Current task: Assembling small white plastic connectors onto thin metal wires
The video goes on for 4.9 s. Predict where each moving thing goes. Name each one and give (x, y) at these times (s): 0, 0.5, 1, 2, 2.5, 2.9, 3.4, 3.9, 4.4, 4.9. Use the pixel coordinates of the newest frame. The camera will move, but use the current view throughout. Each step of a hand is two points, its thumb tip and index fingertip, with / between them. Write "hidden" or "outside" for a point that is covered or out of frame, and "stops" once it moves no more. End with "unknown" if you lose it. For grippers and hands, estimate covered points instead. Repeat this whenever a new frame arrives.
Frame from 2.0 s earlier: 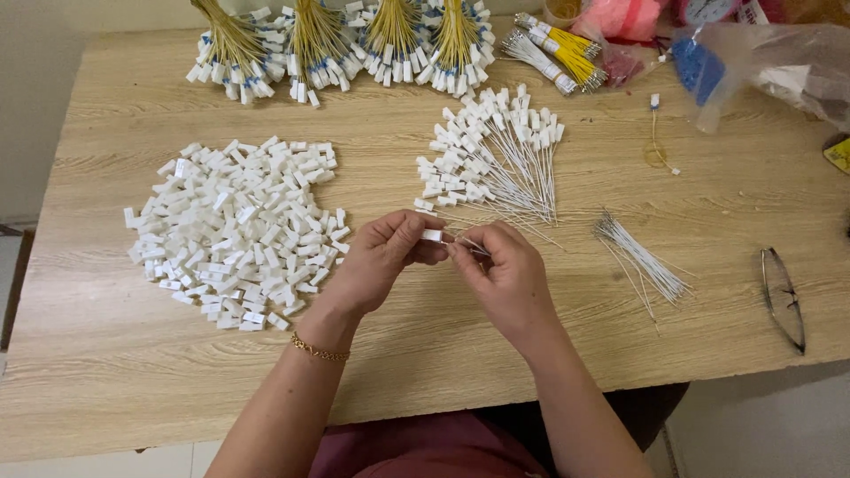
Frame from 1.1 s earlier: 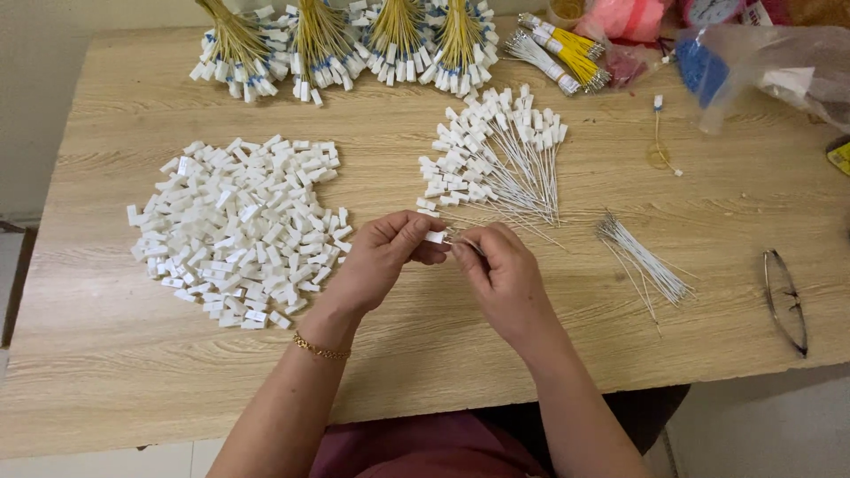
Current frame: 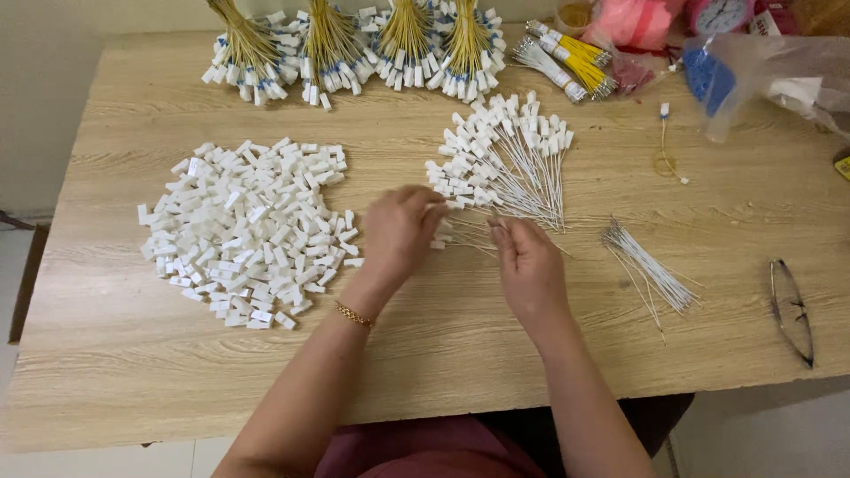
small bunch of thin white wires: (502, 226) (479, 233) (479, 240) (482, 249) (485, 248) (480, 245) (482, 243) (490, 222) (486, 227) (477, 236)
white plastic connector: hidden hidden hidden (419, 227) (440, 224) (448, 233) (454, 234) hidden hidden hidden
white plastic connector: hidden hidden hidden (352, 187) (352, 187) (352, 187) (352, 187) (382, 200) (416, 214) (453, 230)
left hand: (447, 209)/(444, 201) (357, 212)/(357, 207) (356, 196)/(357, 192) (425, 239)/(418, 210) (431, 222)/(440, 207) (438, 226)/(442, 221) (444, 225)/(445, 222) (378, 194)/(379, 179) (396, 196)/(399, 190) (452, 227)/(456, 220)
right hand: (496, 231)/(491, 230) (478, 238)/(477, 237) (476, 242)/(474, 245) (463, 249)/(464, 251) (465, 249)/(470, 252) (467, 248)/(471, 249) (468, 240)/(469, 246) (481, 219)/(480, 227) (482, 229)/(475, 222) (472, 238)/(467, 236)

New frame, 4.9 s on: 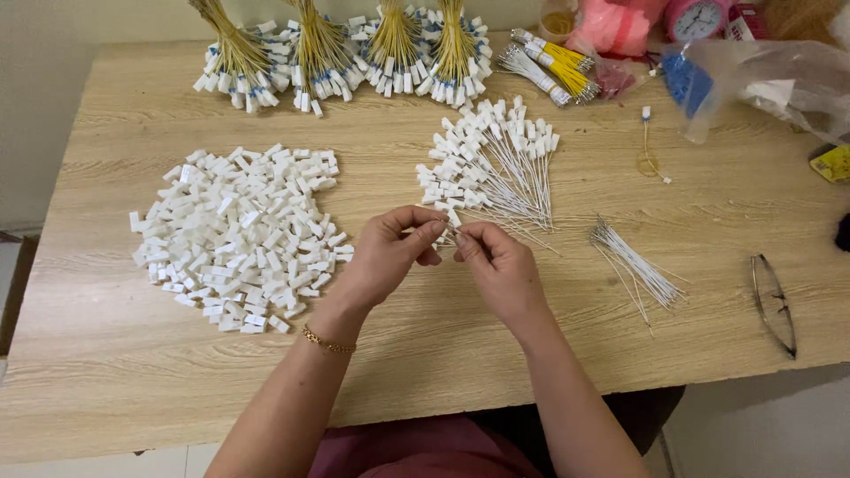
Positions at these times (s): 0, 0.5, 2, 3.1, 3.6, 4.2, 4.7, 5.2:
small bunch of thin white wires: (465, 235) (466, 236) (482, 239) (470, 235) (465, 220) (468, 236) (475, 242) (478, 241)
left hand: (440, 226)/(445, 220) (438, 218)/(442, 212) (434, 216)/(436, 214) (444, 220)/(437, 218) (342, 241)/(338, 236) (425, 229)/(424, 219) (436, 230)/(434, 211) (442, 234)/(438, 212)

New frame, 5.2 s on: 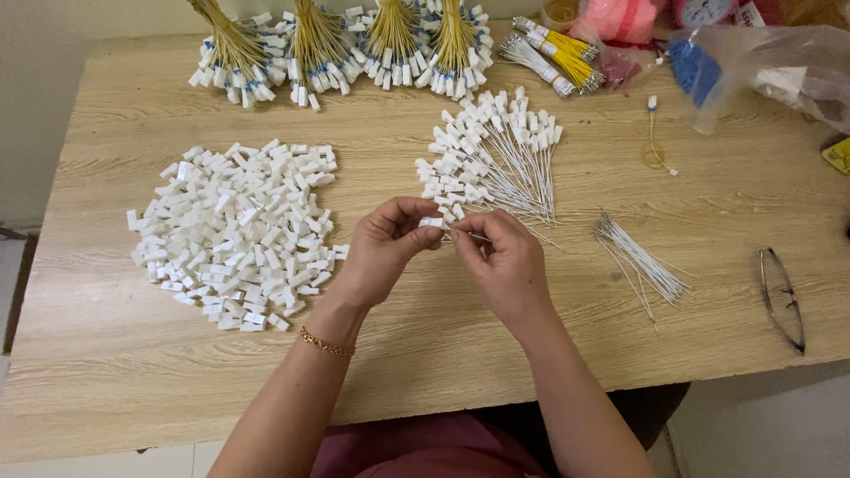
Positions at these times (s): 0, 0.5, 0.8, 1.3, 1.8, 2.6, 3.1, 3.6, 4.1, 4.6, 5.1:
large bunch of thin white wires: (640, 258) (640, 258) (640, 258) (640, 258) (640, 258) (638, 247) (658, 241) (680, 228) (714, 243) (603, 249) (506, 242)
white plastic connector: (430, 223) (434, 223) (437, 228) (434, 227) (446, 233) (469, 215) hidden hidden hidden hidden hidden
left hand: (439, 230)/(435, 208) (440, 230)/(438, 211) (444, 236)/(441, 215) (441, 236)/(436, 215) (455, 241)/(451, 223) (477, 250)/(475, 229) (505, 268)/(516, 258) (623, 319)/(646, 261) (649, 282)/(656, 221) (623, 223)/(622, 191) (369, 242)/(370, 222)
right hand: (457, 233)/(457, 230) (462, 231)/(463, 227) (461, 237)/(461, 233) (459, 237)/(461, 234) (465, 236)/(468, 237) (618, 249)/(631, 243) (637, 231)/(645, 230) (672, 226)/(664, 220) (697, 227)/(677, 223) (580, 246)/(570, 250) (494, 241)/(493, 245)

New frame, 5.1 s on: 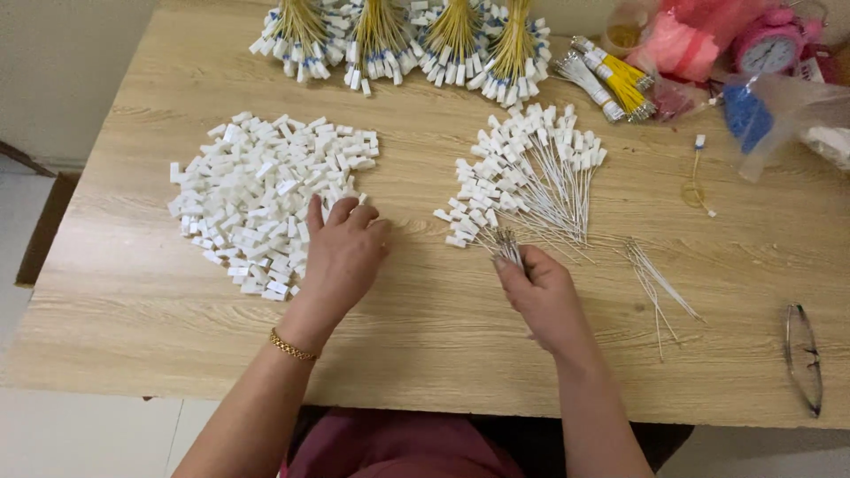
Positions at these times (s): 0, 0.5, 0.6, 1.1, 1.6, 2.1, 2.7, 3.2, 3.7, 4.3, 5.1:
large bunch of thin white wires: (515, 266) (478, 269) (481, 264) (489, 260) (504, 264) (501, 269) (507, 264) (513, 240) (538, 240) (506, 259) (510, 255)
white plastic connector: hidden hidden hidden hidden (460, 229) (461, 239) (473, 241) (483, 224) hidden hidden hidden
white plastic connector: hidden hidden hidden hidden (357, 264) (357, 264) (357, 264) (357, 264) hidden hidden (473, 242)
left hand: (382, 253)/(385, 233) (357, 267)/(361, 252) (360, 271)/(363, 256) (392, 246)/(390, 226) (452, 232)/(461, 214) (450, 231)/(453, 222) (463, 232)/(458, 228) (482, 228)/(469, 218) (396, 263)/(393, 235) (436, 243)/(446, 232) (469, 239)/(471, 241)
right hand: (501, 265)/(500, 269) (466, 251)/(463, 263) (464, 253)/(464, 267) (462, 259)/(464, 256) (481, 256)/(483, 257) (482, 259)/(492, 261) (494, 255)/(496, 260) (489, 246)/(489, 245) (516, 239)/(522, 251) (489, 250)/(481, 272) (481, 247)/(484, 255)

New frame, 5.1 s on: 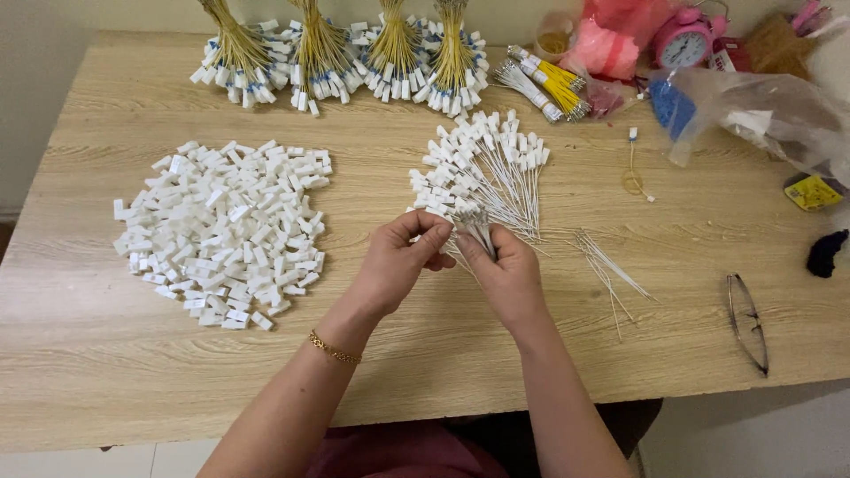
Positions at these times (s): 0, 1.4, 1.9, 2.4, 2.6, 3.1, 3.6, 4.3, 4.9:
large bunch of thin white wires: (483, 239) (474, 244) (494, 229) (522, 227) (505, 227) (485, 233) (474, 243) stops
left hand: (446, 226)/(449, 228) (441, 221)/(438, 217) (450, 216)/(441, 208) (339, 220)/(336, 210) (324, 220)/(325, 220) (391, 220)/(391, 209) (443, 231)/(445, 234) (334, 226)/(322, 216) (340, 238)/(345, 227)
right hand: (458, 233)/(461, 242) (460, 240)/(463, 240) (475, 229)/(466, 239) (508, 219)/(507, 218) (487, 226)/(486, 229) (466, 232)/(460, 244) (462, 242)/(461, 261) (450, 247)/(451, 248) (454, 244)/(455, 254)

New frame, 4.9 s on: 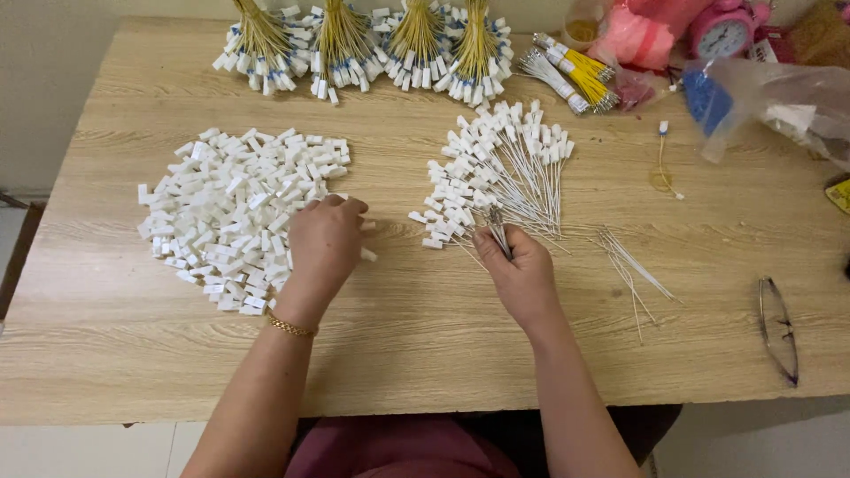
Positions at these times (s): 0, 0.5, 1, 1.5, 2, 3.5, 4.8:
large bunch of thin white wires: (501, 236) (500, 236) (489, 236) (495, 237) (486, 239) (556, 220) (501, 240)
white plastic connector: hidden hidden (430, 215) (445, 221) (449, 226) hidden hidden
white plastic connector: hidden hidden hidden hidden hidden (367, 227) (470, 235)
left hand: (358, 227)/(363, 215) (380, 269)/(379, 257) (435, 229)/(430, 201) (434, 222)/(442, 210) (434, 223)/(447, 214) (453, 212)/(457, 204) (462, 235)/(468, 226)
right hand: (474, 235)/(475, 245) (476, 232)/(475, 237) (469, 232)/(466, 240) (474, 231)/(478, 242) (466, 239)/(469, 243) (539, 210)/(527, 218) (476, 244)/(477, 240)

